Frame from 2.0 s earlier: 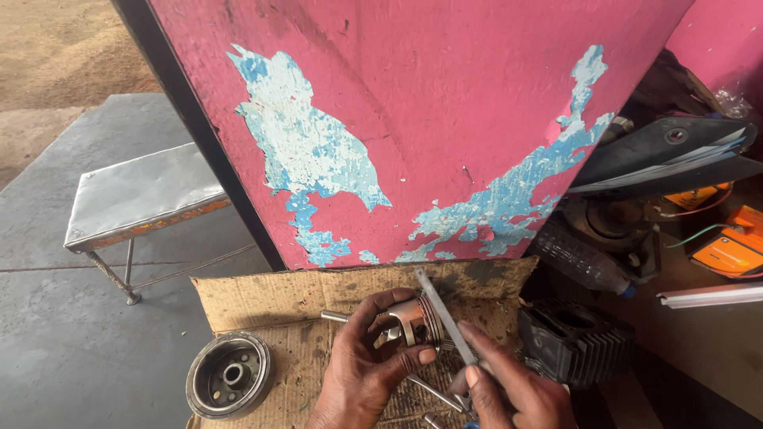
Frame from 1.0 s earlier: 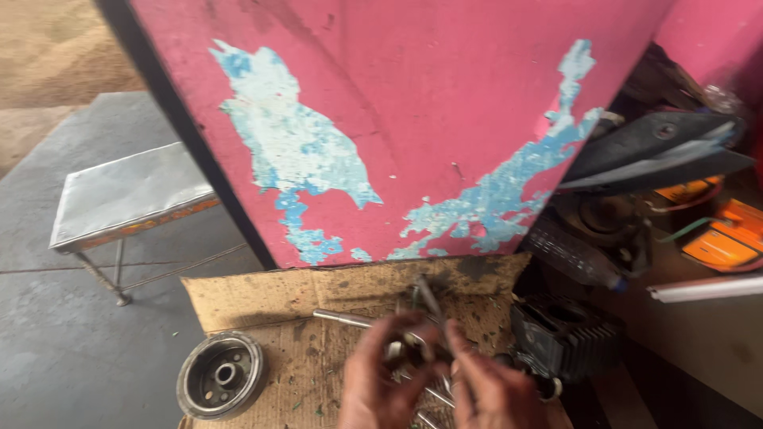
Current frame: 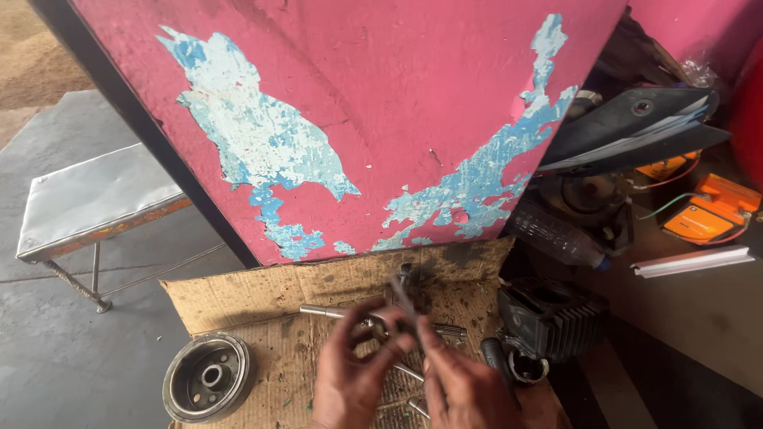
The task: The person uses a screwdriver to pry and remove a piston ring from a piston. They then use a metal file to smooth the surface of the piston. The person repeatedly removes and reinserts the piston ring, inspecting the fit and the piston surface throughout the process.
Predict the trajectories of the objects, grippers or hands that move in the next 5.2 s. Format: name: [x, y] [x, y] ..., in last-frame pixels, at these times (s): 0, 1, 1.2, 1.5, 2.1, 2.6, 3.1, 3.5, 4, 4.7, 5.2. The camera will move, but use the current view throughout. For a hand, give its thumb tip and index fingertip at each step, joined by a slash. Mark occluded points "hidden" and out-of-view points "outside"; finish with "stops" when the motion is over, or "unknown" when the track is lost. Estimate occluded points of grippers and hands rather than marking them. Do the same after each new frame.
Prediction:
flat metal file: [410, 312] [418, 322] [420, 307] [417, 306] [407, 312] [411, 310] [401, 324] [394, 335] [399, 322] [403, 328] [410, 316]
left hand: [408, 342]/[381, 296] [413, 337]/[389, 291] [418, 335]/[395, 306] [408, 329]/[391, 318] [392, 321]/[380, 320] [410, 325]/[395, 317] [377, 318]/[375, 321] [376, 313]/[378, 318] [371, 308]/[381, 315] [375, 312]/[380, 321] [394, 323]/[395, 329]
right hand: [429, 371]/[425, 312] [439, 372]/[432, 321] [434, 367]/[429, 313] [439, 369]/[433, 324] [425, 385]/[419, 330] [427, 369]/[421, 314] [423, 388]/[420, 332] [421, 392]/[409, 332] [424, 392]/[415, 334] [425, 392]/[418, 337] [431, 381]/[420, 329]

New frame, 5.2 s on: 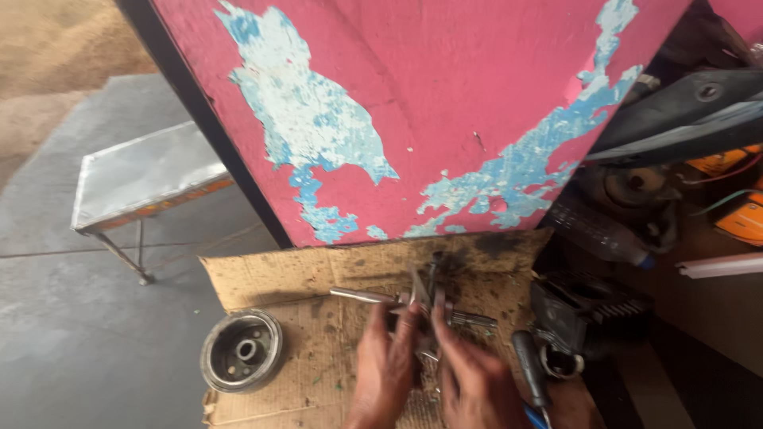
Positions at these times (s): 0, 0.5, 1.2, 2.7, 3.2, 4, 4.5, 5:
metal piston: [405, 324] [393, 325] [405, 325] [394, 315] [402, 327] [389, 320] [401, 316] [400, 322]
flat metal file: [424, 300] [408, 311] [419, 294] [409, 308] [416, 302] [404, 325] [412, 303] [414, 315]
left hand: [409, 307]/[409, 313] [387, 296]/[397, 302] [411, 312]/[406, 304] [377, 298]/[392, 310] [403, 312]/[403, 314] [379, 298]/[387, 300] [385, 298]/[397, 303] [392, 302]/[395, 307]
right hand: [444, 365]/[435, 313] [430, 372]/[418, 319] [436, 357]/[435, 303] [430, 377]/[426, 323] [433, 366]/[429, 310] [426, 380]/[418, 322] [431, 368]/[426, 313] [432, 380]/[428, 320]

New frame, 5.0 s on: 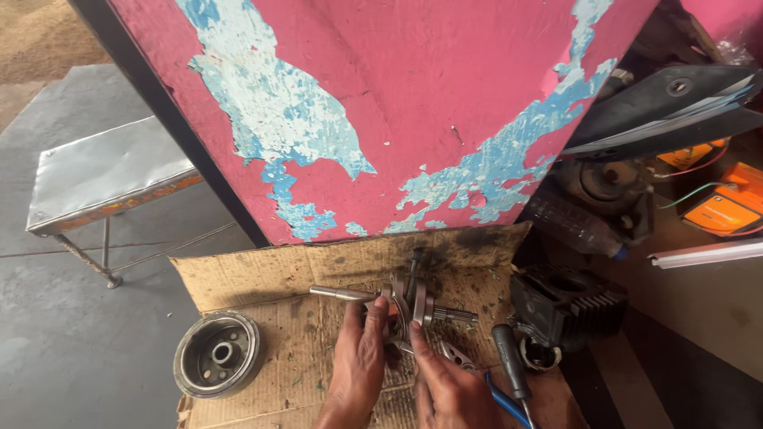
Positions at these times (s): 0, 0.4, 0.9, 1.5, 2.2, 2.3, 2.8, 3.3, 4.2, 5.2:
metal piston: [389, 319] [394, 324] [371, 310] [381, 325] [391, 328] [392, 325] [359, 320] [348, 334] [342, 344] [343, 334]
flat metal file: [403, 312] [409, 298] [401, 325] [461, 292] [393, 335] [406, 311] [474, 309] [473, 341] stops
left hand: [380, 299]/[383, 304] [382, 304]/[388, 306] [345, 290]/[362, 288] [358, 292]/[407, 297] [362, 300]/[410, 310] [363, 301]/[400, 312] [350, 285]/[363, 301] [366, 337]/[354, 322] outside/[397, 423] [353, 357]/[354, 311]
right hand: [421, 376]/[416, 317] [421, 367]/[418, 313] [441, 384]/[430, 345] [481, 332]/[470, 329] [430, 363]/[421, 328] [429, 358]/[424, 322] [507, 326]/[502, 310] [441, 364]/[443, 344] [438, 376]/[447, 347] [439, 413]/[445, 378]

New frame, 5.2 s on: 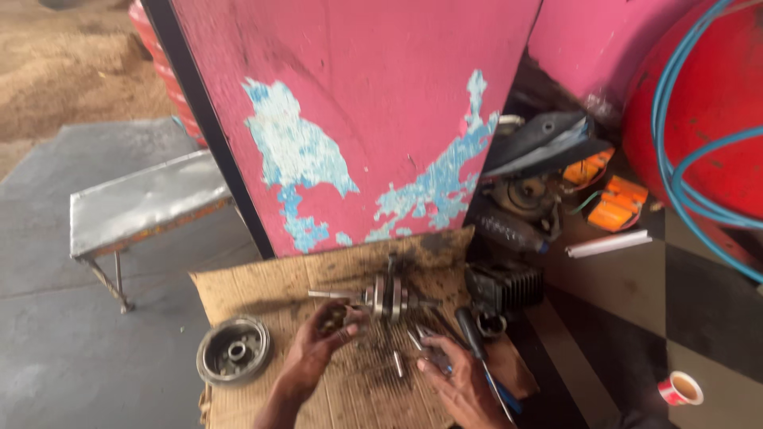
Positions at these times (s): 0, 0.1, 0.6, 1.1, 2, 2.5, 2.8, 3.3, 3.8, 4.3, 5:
metal piston: [341, 319] [367, 321] [361, 316] [350, 324] [397, 296] [362, 286] [375, 287] [381, 288] [379, 287] [375, 285] [347, 290]
left hand: [353, 325]/[349, 299] [359, 332]/[357, 300] [356, 339]/[347, 294] [346, 328]/[331, 302] [381, 325]/[376, 292] [365, 300]/[346, 273] [380, 304]/[362, 267] [378, 307]/[370, 261] [372, 305]/[370, 267] [346, 296]/[361, 258] [313, 280]/[343, 271]
right hand: [418, 361]/[420, 342] [407, 343]/[405, 322] [375, 323]/[374, 296] [403, 340]/[413, 315] [427, 306]/[420, 298] [400, 322]/[397, 317] [391, 288]/[383, 253] [392, 293]/[389, 266] [389, 291]/[382, 252] [405, 263]/[398, 257] [456, 293]/[469, 260]

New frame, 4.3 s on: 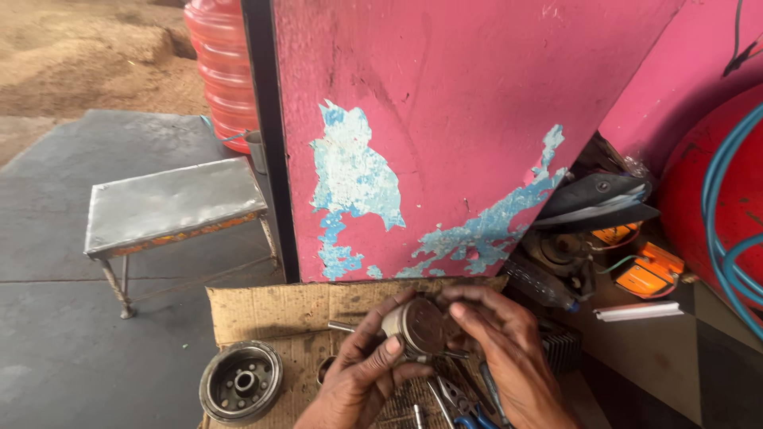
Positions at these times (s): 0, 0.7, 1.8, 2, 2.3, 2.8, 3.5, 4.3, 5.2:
metal piston: [415, 328] [380, 327] [402, 323] [426, 325] [428, 336] [423, 333] [423, 338] [421, 338] [386, 363]
maroon rag: hidden [443, 398] outside [462, 425] stops
left hand: [395, 343]/[406, 297] [350, 314]/[382, 307] [404, 328]/[389, 308] [432, 339]/[420, 307] [431, 354]/[420, 320] [422, 360]/[414, 321] [419, 361]/[412, 321] [417, 367]/[411, 323] [390, 383]/[382, 344]
right hand: [458, 312]/[446, 302] [512, 353]/[525, 317] outside/[479, 392] [470, 355]/[459, 336] [446, 329]/[427, 325] [444, 336]/[427, 310] [441, 347]/[426, 315] [433, 359]/[428, 310] [459, 396]/[462, 386]

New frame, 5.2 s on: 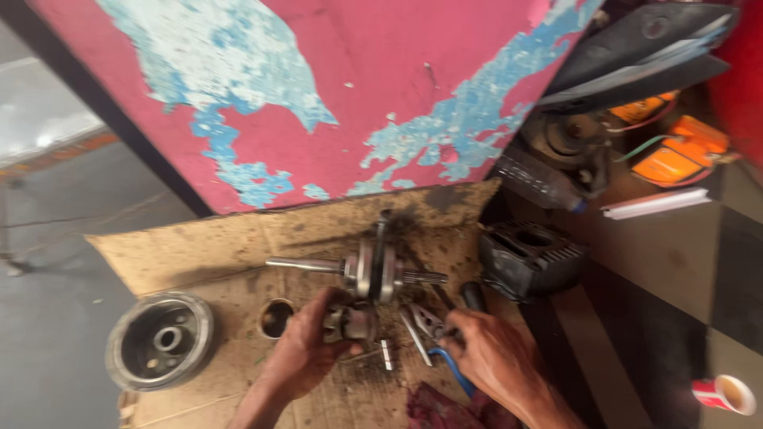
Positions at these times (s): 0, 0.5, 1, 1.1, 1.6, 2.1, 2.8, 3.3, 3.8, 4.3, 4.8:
metal piston: [353, 322] [351, 328] [358, 332] [361, 329] [362, 335] [363, 334] [364, 330] [366, 331] [380, 334] [412, 326] [397, 299]
black-handled screwdriver: [473, 298] [484, 318] [517, 351] [538, 347] [515, 333] [484, 373] [516, 360] [497, 370] [530, 332] [481, 229] [481, 229]
left hand: [359, 346]/[347, 299] [359, 353]/[351, 302] [348, 356]/[357, 304] [348, 348]/[354, 300] [343, 351]/[363, 308] [351, 351]/[359, 313] [364, 349]/[359, 304] [366, 351]/[361, 305] [394, 363]/[379, 305] [410, 357]/[403, 302] [399, 316]/[384, 272]
right hand: [450, 348]/[455, 334] [481, 348]/[507, 348] [467, 346]/[470, 321] [486, 339]/[488, 316] [467, 327]/[467, 315] [435, 355]/[446, 339] [463, 340]/[465, 330] [447, 352]/[451, 338] [477, 316]/[488, 307] [442, 315]/[423, 298] [412, 321]/[405, 275]

